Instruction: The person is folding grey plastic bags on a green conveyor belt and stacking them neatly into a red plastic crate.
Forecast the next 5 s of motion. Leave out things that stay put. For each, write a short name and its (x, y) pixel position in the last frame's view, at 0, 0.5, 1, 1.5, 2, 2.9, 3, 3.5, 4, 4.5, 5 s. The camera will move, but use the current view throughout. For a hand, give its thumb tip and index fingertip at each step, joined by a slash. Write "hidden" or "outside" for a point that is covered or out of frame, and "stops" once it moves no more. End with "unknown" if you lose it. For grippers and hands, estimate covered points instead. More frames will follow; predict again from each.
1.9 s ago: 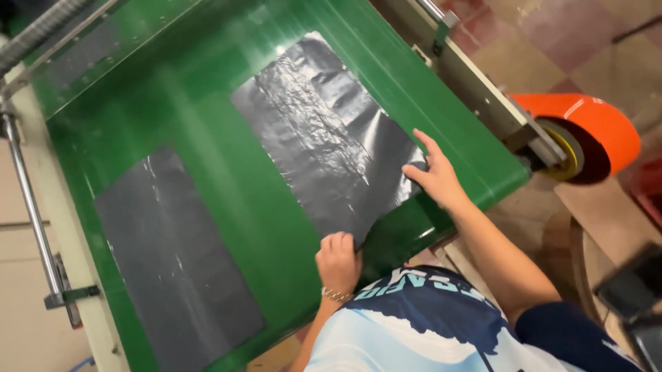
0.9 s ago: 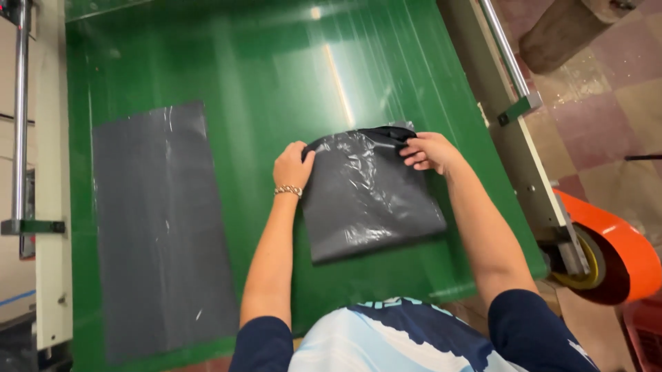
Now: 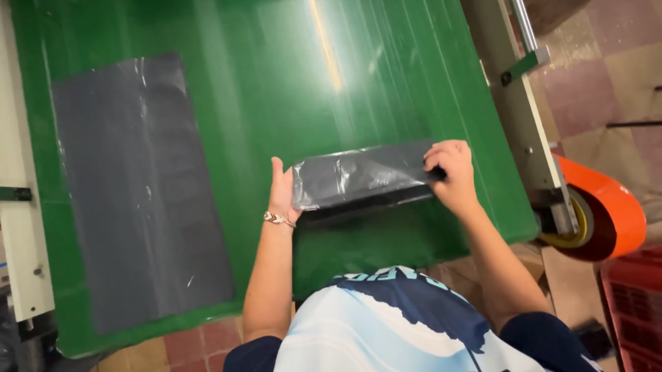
grey plastic bag: (367, 181) (371, 183) (369, 188) (401, 188) (405, 188) (392, 196) stops
grey plastic bag: (142, 194) (142, 194) (142, 194) (142, 194) (142, 194) (126, 186) (129, 181) (133, 198) (125, 200) (159, 190) (186, 162)
left hand: (276, 160)/(305, 161) (354, 186)/(341, 161) (335, 233)/(323, 203) (373, 182)/(371, 193) (372, 186)/(362, 171) (189, 319)/(159, 297) (169, 317)/(141, 297) (107, 323)/(102, 316) (87, 331)/(88, 325) (43, 221)/(45, 214) (75, 137)/(57, 128)
right hand: (430, 172)/(428, 169) (382, 184)/(376, 164) (388, 190)/(397, 157) (407, 220)/(401, 222) (439, 209)/(438, 202) (190, 286)/(189, 278) (188, 275)/(184, 270) (189, 322)/(186, 288) (174, 296)/(180, 284) (186, 191)/(185, 183) (170, 105)/(175, 79)

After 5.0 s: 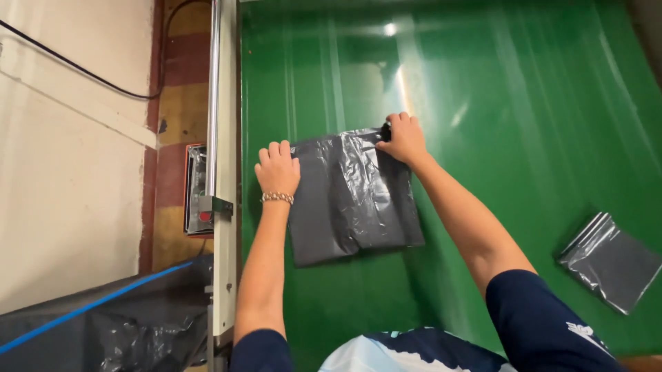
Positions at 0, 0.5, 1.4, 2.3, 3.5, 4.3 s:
grey plastic bag: (354, 196) (348, 193) (348, 197) (347, 228) (384, 236) (614, 256)
left hand: (295, 163)/(286, 154) (307, 262)/(296, 265) (343, 233)/(339, 213) (301, 245)/(283, 230) (363, 229)/(359, 224) (609, 236)/(590, 235)
right hand: (379, 145)/(390, 123) (410, 232)/(422, 235) (382, 152)/(386, 123) (409, 248)/(404, 235) (397, 253)/(395, 248) (650, 278)/outside

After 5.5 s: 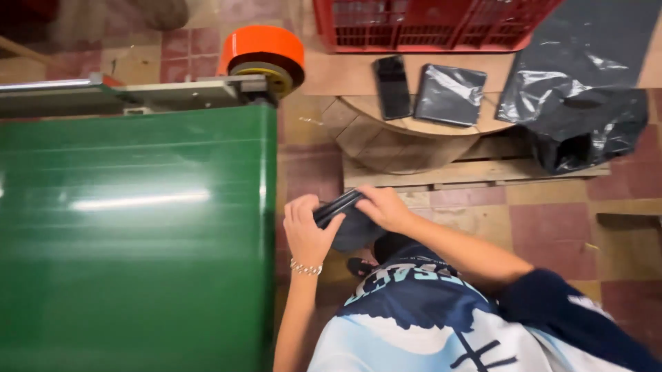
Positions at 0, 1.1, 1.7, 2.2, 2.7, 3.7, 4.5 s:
grey plastic bag: (346, 218) (457, 82) (450, 94) (439, 91) (439, 91) hidden hidden
grey plastic bag: hidden hidden hidden outside outside (86, 285) (61, 251)
left hand: (340, 214)/(315, 206) (447, 87)/(437, 75) (455, 102)/(438, 79) (359, 209)/(355, 205) (312, 326)/(303, 333) (190, 307)/(180, 305) (101, 280)/(93, 278)
right hand: (357, 203)/(351, 192) (463, 75)/(457, 66) (442, 81)/(435, 70) (383, 120)/(378, 127) (261, 225)/(271, 222) (191, 171)/(187, 165) (100, 198)/(76, 209)

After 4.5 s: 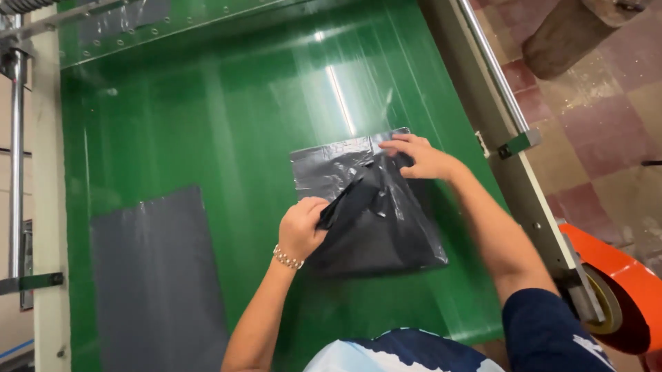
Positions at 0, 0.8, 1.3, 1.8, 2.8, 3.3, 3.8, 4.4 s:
grey plastic bag: (367, 207) (364, 196) (359, 232) (362, 233) (375, 244) (399, 243) (396, 251) (394, 250)
left hand: (328, 216)/(328, 208) (337, 197)/(331, 193) (279, 200)/(311, 202) (308, 224)/(292, 208) (346, 297)/(342, 296) (371, 236)/(362, 239) (355, 269)/(343, 260) outside
right hand: (403, 172)/(384, 149) (387, 147)/(393, 137) (417, 221)/(410, 214) (401, 262)/(408, 244) (359, 303)/(350, 278) (421, 255)/(413, 255) (448, 290)/(446, 280) outside

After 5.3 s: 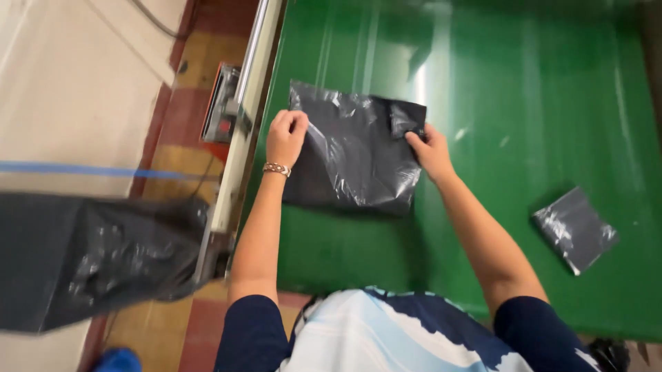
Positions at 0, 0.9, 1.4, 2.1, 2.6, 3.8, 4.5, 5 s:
grey plastic bag: (354, 150) (347, 148) (341, 177) (336, 178) (345, 213) (485, 218) (563, 223) (572, 232)
left hand: (304, 119)/(306, 120) (288, 114)/(307, 121) (299, 155)/(285, 137) (303, 205)/(296, 172) (345, 220)/(335, 224) (484, 209)/(481, 202) (564, 204)/(553, 193) (569, 213)/(563, 202)
right hand: (406, 135)/(408, 136) (396, 121)/(399, 109) (377, 206)/(378, 190) (366, 182)/(386, 150) (345, 250)/(340, 243) (515, 235)/(525, 227) (584, 235)/(619, 229) (594, 243)/(646, 234)

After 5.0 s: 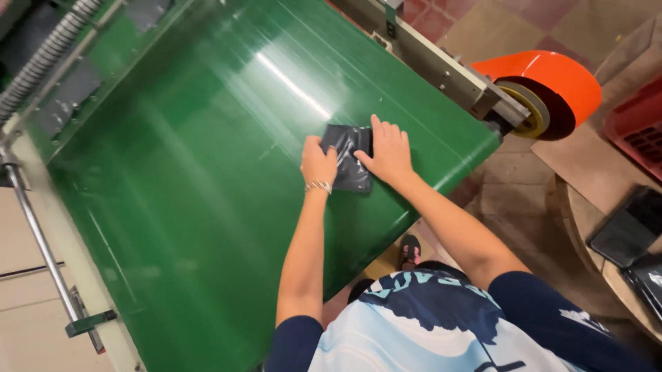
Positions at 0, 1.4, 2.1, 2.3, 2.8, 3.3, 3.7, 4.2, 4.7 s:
grey plastic bag: (348, 158) outside outside outside outside outside hidden hidden hidden
left hand: (332, 149)/(323, 144) outside/(651, 276) (655, 266)/(654, 256) (661, 273)/(660, 260) (509, 325)/(507, 324) (389, 351)/(391, 350) outside outside/(315, 371) (316, 293)/(316, 285)
right hand: (356, 157)/(374, 117) outside outside outside outside (444, 290)/(443, 287) (356, 314)/(359, 316) (322, 283)/(321, 279) (362, 212)/(360, 209)

